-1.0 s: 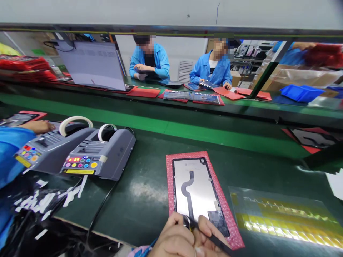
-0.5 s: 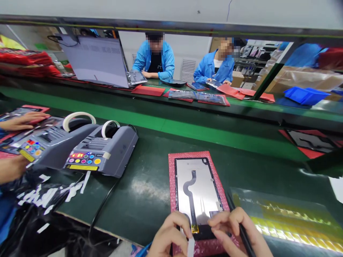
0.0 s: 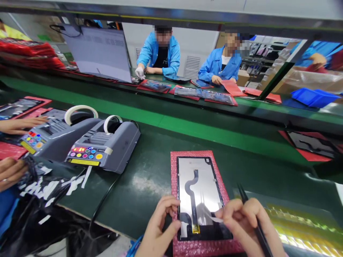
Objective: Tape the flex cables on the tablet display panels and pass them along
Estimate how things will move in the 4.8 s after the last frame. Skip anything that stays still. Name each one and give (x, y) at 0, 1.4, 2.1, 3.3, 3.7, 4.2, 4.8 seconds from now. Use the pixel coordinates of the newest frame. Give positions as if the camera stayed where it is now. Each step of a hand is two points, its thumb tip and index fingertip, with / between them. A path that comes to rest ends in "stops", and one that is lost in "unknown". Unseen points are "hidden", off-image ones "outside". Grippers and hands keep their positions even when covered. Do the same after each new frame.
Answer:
tablet display panel with flex cable: (200, 196) (200, 196) (198, 181) (182, 110) stops
red bubble wrap sleeve: (202, 202) (202, 202) (198, 186) (177, 114) stops
tablet display panel with flex cable: (313, 144) (313, 144) (313, 144) hidden hidden (209, 188) (210, 201)
red bubble wrap sleeve: (310, 147) (310, 147) (310, 147) (261, 117) (237, 167) (198, 203) (205, 207)
black tweezers: (256, 223) (198, 172) (220, 169) (292, 116) outside (239, 193) (244, 217)
translucent tape strip: (208, 213) (187, 182) (189, 182) hidden hidden hidden hidden
left hand: (179, 223)/(182, 211) (181, 209)/(189, 199) (187, 211)/(183, 182) (182, 189)/(194, 172) (198, 183)/(212, 164) (192, 191)/(193, 181) (182, 187)/(179, 179)
right hand: (222, 214)/(242, 222) (186, 172)/(196, 169) (206, 167)/(218, 166) (277, 119)/(287, 117) (299, 170)/(323, 179) (225, 186)/(234, 192) (229, 208)/(239, 218)

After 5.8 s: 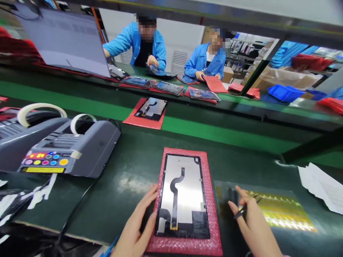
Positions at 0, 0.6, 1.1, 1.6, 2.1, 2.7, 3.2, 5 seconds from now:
black tweezers: (245, 208) (248, 201) (247, 204) (251, 215) (214, 250) (209, 252) (210, 250) hidden
small yellow tape piece: hidden hidden hidden (221, 200) (180, 225) stops
left hand: (153, 213)/(158, 193) (175, 252)/(191, 225) (174, 234)/(193, 224) (176, 238)/(188, 217) (167, 236)/(182, 222) (168, 236)/(181, 220) (168, 236)/(180, 220) (148, 227)/(155, 219)
right hand: (229, 204)/(237, 208) (239, 191)/(239, 193) (232, 192)/(239, 203) (236, 201)/(241, 214) (200, 230)/(203, 247) (194, 232)/(197, 248) (194, 231)/(198, 245) unknown

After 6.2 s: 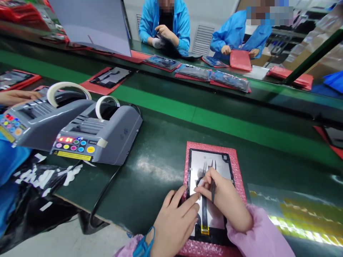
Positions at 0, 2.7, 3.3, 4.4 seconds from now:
tablet display panel with flex cable: (335, 136) hidden (218, 189) (199, 191)
red bubble wrap sleeve: (331, 141) (226, 177) (187, 186) (200, 191)
black tweezers: (213, 184) outside (269, 212) (287, 217)
left hand: (194, 215)/(199, 210) (212, 201)/(204, 172) (187, 181)/(182, 166) (181, 245)/(196, 210)
right hand: (196, 186)/(207, 186) (313, 224)/(306, 214) (253, 200)/(259, 209) (271, 203)/(270, 208)

